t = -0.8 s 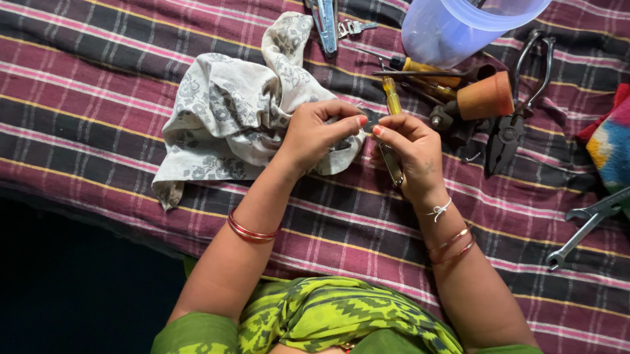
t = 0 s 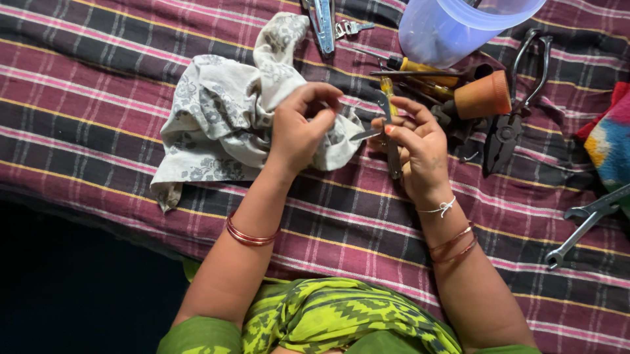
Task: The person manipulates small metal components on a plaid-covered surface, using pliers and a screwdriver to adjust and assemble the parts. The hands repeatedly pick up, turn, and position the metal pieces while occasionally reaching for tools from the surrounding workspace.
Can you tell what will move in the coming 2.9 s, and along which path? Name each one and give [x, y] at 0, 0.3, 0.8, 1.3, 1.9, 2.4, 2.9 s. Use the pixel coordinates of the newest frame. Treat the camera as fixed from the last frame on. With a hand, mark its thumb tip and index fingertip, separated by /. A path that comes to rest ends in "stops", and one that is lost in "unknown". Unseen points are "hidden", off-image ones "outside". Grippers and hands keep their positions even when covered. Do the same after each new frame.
metal nail clipper with fold-out blades: [390, 138] [387, 137] [389, 135] [391, 128] [378, 118] [394, 107] [404, 103]
left hand: [331, 111]/[337, 96] [323, 85]/[318, 72] [373, 128]/[371, 116] [373, 129]/[373, 113] [365, 124]/[363, 111] [372, 116]/[366, 117] [365, 111]/[358, 118]
right hand: [392, 127]/[392, 101] [387, 124]/[393, 99] [391, 121]/[404, 92] [393, 118]/[411, 87] [374, 130]/[370, 108] [393, 113]/[387, 97] [404, 106]/[397, 92]

